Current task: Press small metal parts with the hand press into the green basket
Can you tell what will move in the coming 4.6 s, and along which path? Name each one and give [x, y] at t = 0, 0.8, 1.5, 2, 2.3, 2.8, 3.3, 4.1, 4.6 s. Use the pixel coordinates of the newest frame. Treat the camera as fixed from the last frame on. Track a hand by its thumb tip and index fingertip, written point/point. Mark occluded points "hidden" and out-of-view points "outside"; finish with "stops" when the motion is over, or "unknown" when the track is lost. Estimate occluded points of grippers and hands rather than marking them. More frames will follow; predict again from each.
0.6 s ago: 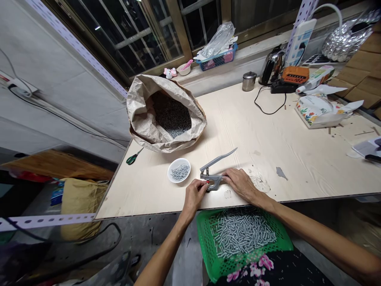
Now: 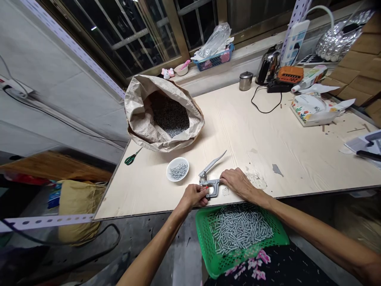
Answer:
silver hand press pliers: [214, 182] [216, 185] [217, 186] [224, 180] [223, 180] [211, 181] [214, 185] [221, 178] [220, 180]
left hand: [211, 191]/[208, 196] [213, 195]/[208, 200] [210, 193]/[207, 197] [225, 186]/[225, 173] [224, 182]/[223, 181] [232, 200]/[231, 186] [210, 194]/[212, 187] [203, 196]/[204, 198] [179, 171]/[182, 169]
right hand: [220, 179]/[222, 180] [225, 190]/[217, 165] [227, 189]/[223, 174] [232, 186]/[227, 175] [227, 179]/[229, 181] [226, 168]/[221, 165] [221, 184]/[222, 181] [232, 182]/[232, 182] [231, 182]/[231, 183]

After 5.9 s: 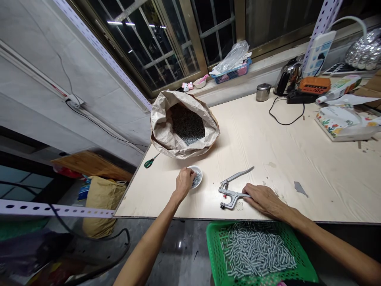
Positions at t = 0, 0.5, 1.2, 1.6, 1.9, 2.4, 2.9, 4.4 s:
small metal pin: hidden hidden [216, 192] [221, 195] [221, 196] [221, 200] [222, 207] [223, 206]
left hand: [194, 173]/[194, 176] [196, 175]/[197, 175] [214, 189]/[214, 193] [220, 196]/[221, 198] [220, 196]/[221, 200] [222, 200]/[219, 207] [226, 208]/[217, 211] [227, 208]/[223, 213]
right hand: [246, 196]/[245, 196] [245, 196]/[245, 196] [239, 189]/[241, 192] [240, 194]/[240, 195] [240, 192]/[240, 194] [237, 192]/[240, 194] [237, 195]/[240, 196] [240, 198]/[241, 200]

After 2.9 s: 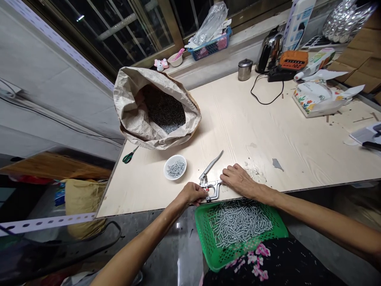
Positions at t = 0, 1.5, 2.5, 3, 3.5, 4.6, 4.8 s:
silver hand press pliers: [214, 182] [215, 183] [217, 182] [225, 179] [223, 176] [220, 167] [219, 168]
left hand: [211, 194]/[202, 198] [212, 193]/[208, 198] [211, 192]/[208, 197] [227, 187]/[225, 167] [228, 178]/[224, 177] [203, 191]/[205, 193] [209, 200]/[211, 199]
right hand: [221, 180]/[224, 180] [224, 182]/[225, 183] [227, 184]/[218, 164] [231, 187]/[223, 168] [228, 175]/[230, 177] [231, 170]/[231, 171] [231, 171]/[231, 173]

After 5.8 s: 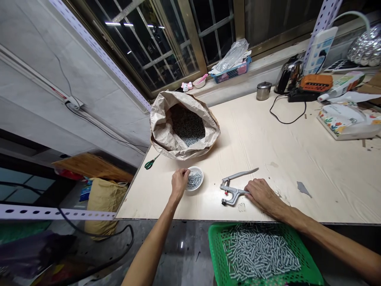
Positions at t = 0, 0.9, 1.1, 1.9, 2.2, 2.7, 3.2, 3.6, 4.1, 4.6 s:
silver hand press pliers: [235, 189] [234, 185] [236, 188] [233, 188] [233, 188] [234, 192] [237, 198] [238, 197] [238, 197] [244, 194]
small metal pin: [189, 171] [232, 195] [218, 192] [224, 194] [224, 194] [227, 202] [230, 209] [230, 209] [230, 208] hidden
left hand: [190, 171]/[191, 174] [231, 199]/[234, 196] [220, 191]/[218, 189] [224, 192]/[224, 195] [225, 194]/[225, 195] [230, 201]/[224, 208] [235, 209]/[225, 216] [235, 209]/[225, 216] [235, 209]/[225, 215] [246, 202]/[247, 180]
right hand: [246, 191]/[247, 193] [238, 196]/[236, 194] [246, 191]/[245, 188] [242, 188]/[242, 189] [242, 189]/[241, 189] [241, 190]/[243, 192] [245, 199]/[245, 200] [248, 206]/[239, 181] [248, 203]/[243, 183] [252, 204]/[245, 186]

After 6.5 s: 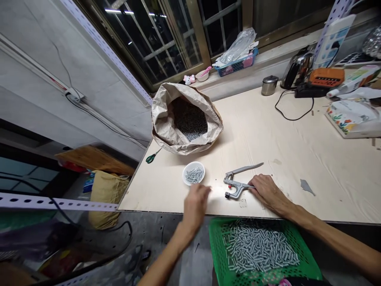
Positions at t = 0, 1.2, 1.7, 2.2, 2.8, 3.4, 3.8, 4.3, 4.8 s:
silver hand press pliers: [238, 184] [238, 182] [238, 177] [238, 177] [239, 184] [240, 184] [240, 183] [239, 186] [240, 192]
small metal pin: hidden [199, 170] [226, 178] [212, 180] [220, 188] [228, 188] [227, 189] [228, 196] [230, 204]
left hand: [208, 192]/[212, 189] [200, 169]/[200, 174] [225, 176]/[227, 174] [208, 179]/[207, 178] [220, 186]/[221, 187] [228, 188]/[228, 191] [229, 189]/[228, 194] [233, 196]/[227, 199] [236, 204]/[226, 207]
right hand: [250, 186]/[250, 188] [241, 180]/[236, 177] [227, 177]/[227, 181] [213, 179]/[215, 182] [247, 186]/[246, 184] [251, 185]/[251, 189] [252, 184]/[251, 189] [248, 186]/[250, 190] [250, 198]/[242, 175]

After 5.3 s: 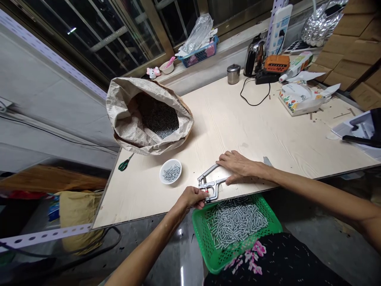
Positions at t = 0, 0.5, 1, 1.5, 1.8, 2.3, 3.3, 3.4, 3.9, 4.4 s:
silver hand press pliers: [214, 182] [222, 175] [221, 173] [211, 182] [209, 180] [206, 177] stops
small metal pin: hidden hidden hidden hidden hidden hidden hidden [168, 168] [193, 180] [198, 184]
left hand: [212, 194]/[205, 201] [227, 181]/[224, 165] [224, 175]/[222, 171] [206, 189]/[201, 197] [206, 191]/[198, 197] [203, 196]/[204, 196] [169, 169]/[172, 169] [169, 168]/[171, 170] [193, 180]/[193, 183] [199, 184]/[199, 187]
right hand: [226, 184]/[219, 167] [230, 182]/[223, 169] [225, 175]/[224, 170] [223, 183]/[222, 181] [220, 178]/[222, 180] [219, 178]/[221, 180] [220, 177]/[221, 179] [219, 177]/[220, 179] [213, 179]/[212, 176] [215, 178]/[215, 180]

